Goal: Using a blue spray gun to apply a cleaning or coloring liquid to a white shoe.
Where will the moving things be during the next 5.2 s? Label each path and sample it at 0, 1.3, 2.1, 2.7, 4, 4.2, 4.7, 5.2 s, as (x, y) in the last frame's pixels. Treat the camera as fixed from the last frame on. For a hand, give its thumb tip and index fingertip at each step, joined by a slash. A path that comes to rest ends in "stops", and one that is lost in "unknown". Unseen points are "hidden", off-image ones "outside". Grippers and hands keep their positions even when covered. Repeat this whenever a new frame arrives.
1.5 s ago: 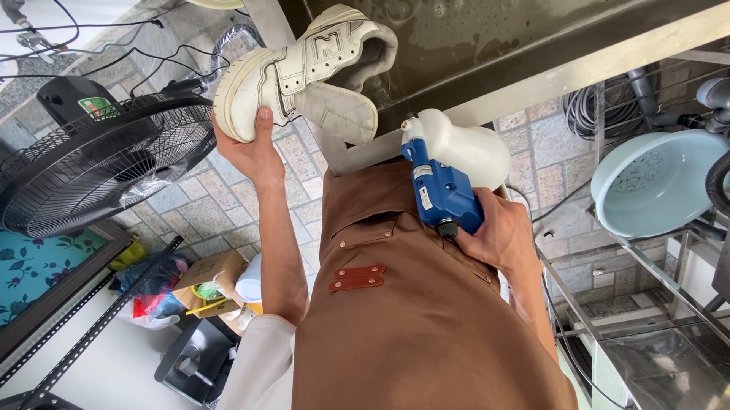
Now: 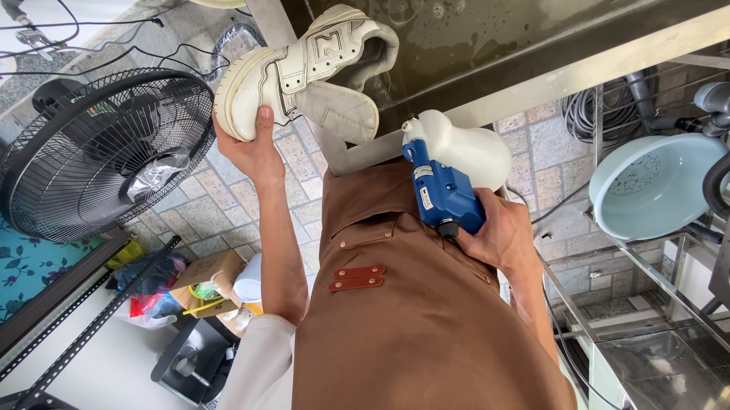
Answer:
left hand: (266, 106)/(233, 89) (264, 103)/(234, 89) (268, 106)/(235, 89) (272, 113)/(229, 91) (276, 118)/(234, 93) (277, 120)/(235, 91) (273, 116)/(230, 92) (272, 114)/(230, 94)

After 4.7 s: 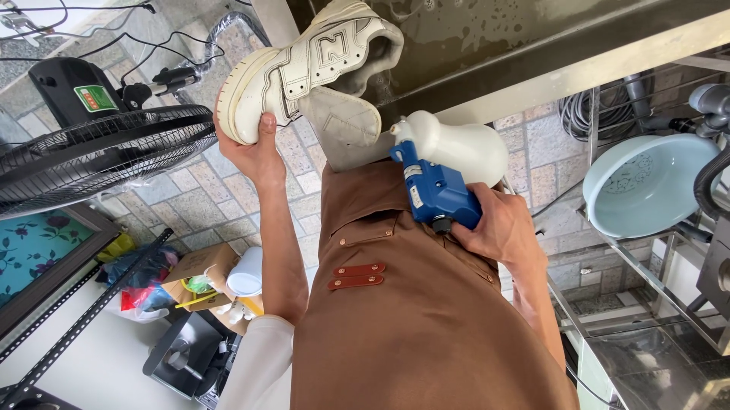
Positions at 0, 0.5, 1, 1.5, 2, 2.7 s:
white sneaker: (308, 73) (309, 70) (306, 71) (303, 69) (290, 86) (283, 111)
blue spray gun with white bottle: (444, 172) (446, 173) (438, 178) (444, 171) (477, 150) (489, 158)
left hand: (271, 112)/(227, 87) (270, 110)/(227, 89) (268, 110)/(227, 91) (264, 112)/(228, 95) (227, 124)/(230, 110) (230, 120)/(192, 108)
right hand: (459, 224)/(469, 189) (462, 223)/(470, 187) (454, 226)/(462, 191) (459, 223)/(468, 185) (472, 198)/(484, 192) (475, 203)/(477, 195)

